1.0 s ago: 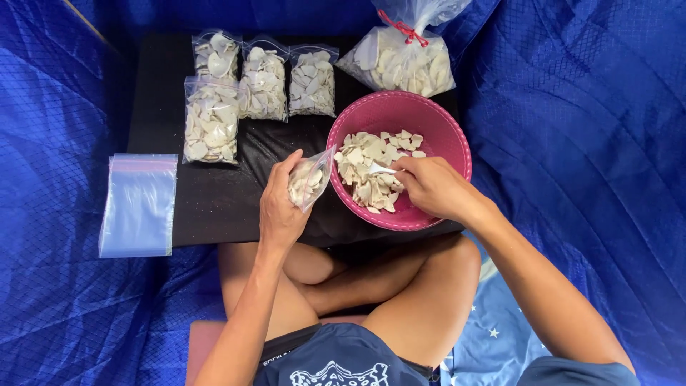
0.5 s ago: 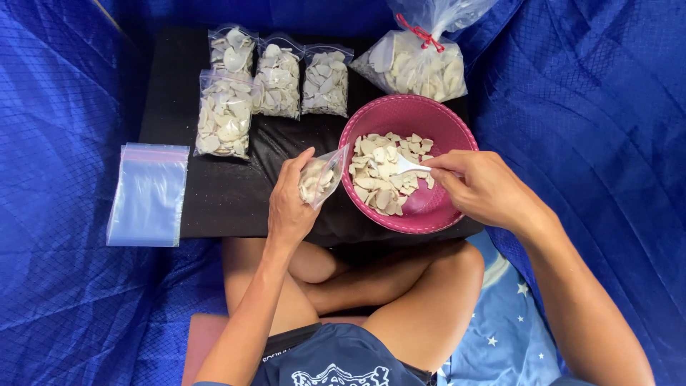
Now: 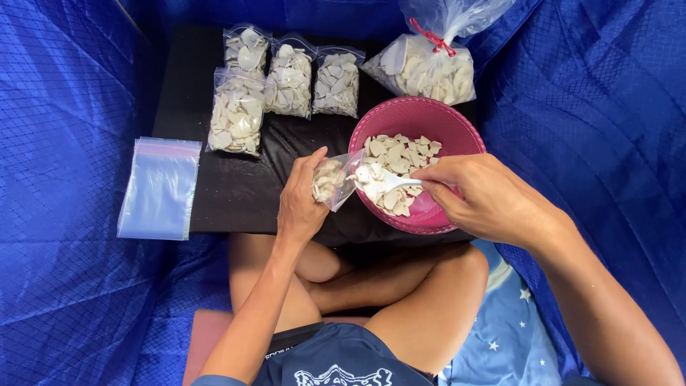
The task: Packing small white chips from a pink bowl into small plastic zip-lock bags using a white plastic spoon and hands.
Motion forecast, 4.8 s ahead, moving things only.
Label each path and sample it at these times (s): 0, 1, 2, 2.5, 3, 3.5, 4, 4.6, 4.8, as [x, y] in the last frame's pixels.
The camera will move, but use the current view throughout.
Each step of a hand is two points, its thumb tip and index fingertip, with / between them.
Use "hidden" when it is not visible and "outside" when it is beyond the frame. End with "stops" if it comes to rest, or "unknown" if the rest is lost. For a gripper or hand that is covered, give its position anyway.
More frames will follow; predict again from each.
white plastic spoon: [399, 181] [404, 146] [329, 163] [407, 140] [417, 153] [425, 169] [409, 180] [424, 155] [396, 156]
small zip-lock bag partly filled with white chips: [334, 180] [331, 176] [325, 175] [325, 177] [348, 176] stops
left hand: [338, 190]/[324, 150] [336, 186]/[323, 147] [346, 219]/[314, 137] [354, 189]/[329, 124] [377, 200]/[356, 143] [377, 200]/[358, 147] [379, 200]/[361, 147] [376, 201]/[356, 141] [377, 202]/[356, 143]
right hand: [435, 190]/[417, 177] [446, 150]/[444, 153] [346, 175]/[346, 175] [416, 162]/[406, 139] [432, 159]/[423, 157] [446, 173]/[433, 174] [426, 184]/[415, 188] [450, 159]/[435, 159] [418, 158]/[416, 165]

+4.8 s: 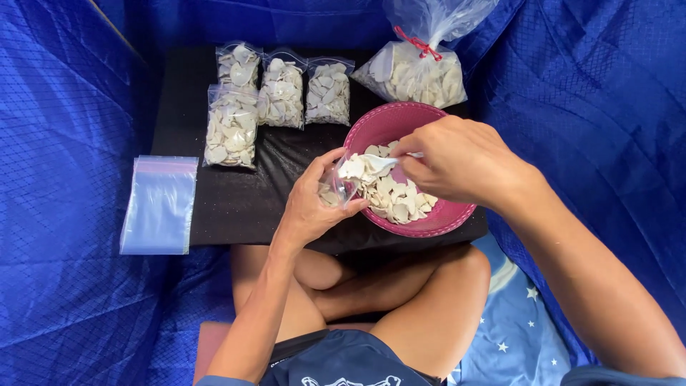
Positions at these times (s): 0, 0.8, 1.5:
white plastic spoon: [386, 163] [421, 170] [421, 170]
small zip-lock bag partly filled with white chips: [336, 186] [328, 195] [254, 192]
left hand: [369, 209]/[346, 151] [338, 216]/[330, 172] [244, 193]/[230, 179]
right hand: [407, 164]/[406, 170] [353, 200]/[347, 181] [288, 177]/[294, 169]

